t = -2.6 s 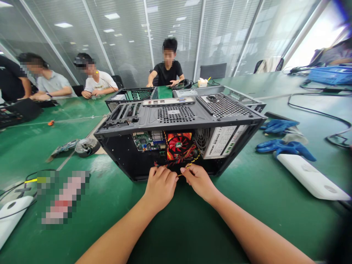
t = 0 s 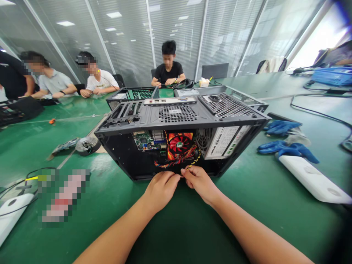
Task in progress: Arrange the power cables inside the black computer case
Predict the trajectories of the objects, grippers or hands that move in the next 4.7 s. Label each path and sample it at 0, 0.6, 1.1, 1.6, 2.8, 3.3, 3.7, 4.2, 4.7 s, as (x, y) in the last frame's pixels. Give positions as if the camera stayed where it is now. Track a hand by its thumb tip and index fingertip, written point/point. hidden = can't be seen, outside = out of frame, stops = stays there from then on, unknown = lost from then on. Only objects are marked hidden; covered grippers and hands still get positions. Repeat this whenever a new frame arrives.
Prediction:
left hand: (176, 180)/(180, 178) (176, 177)/(177, 181) (177, 178)/(178, 183) (176, 179)/(178, 181) (178, 179)/(177, 183) (180, 180)/(177, 185) (182, 180)/(177, 185) stops

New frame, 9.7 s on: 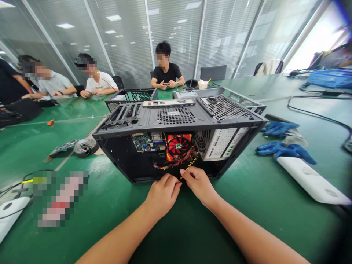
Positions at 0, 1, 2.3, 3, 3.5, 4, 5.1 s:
left hand: (179, 184)/(178, 186) (179, 181)/(178, 184) (184, 184)/(179, 191) (184, 185)/(180, 192) (187, 184)/(181, 191) (186, 182)/(181, 192) (184, 187)/(179, 193)

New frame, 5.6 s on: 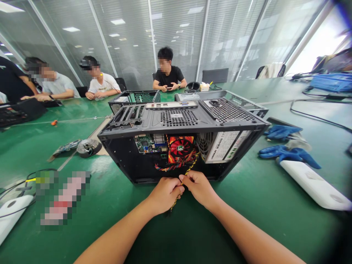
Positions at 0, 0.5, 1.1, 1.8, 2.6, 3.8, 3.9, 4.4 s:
left hand: (182, 188)/(181, 196) (181, 188)/(181, 196) (181, 189)/(179, 193) (180, 186)/(179, 190) (181, 187)/(180, 196) (183, 188)/(181, 197) (183, 188)/(181, 197) (187, 189)/(181, 189)

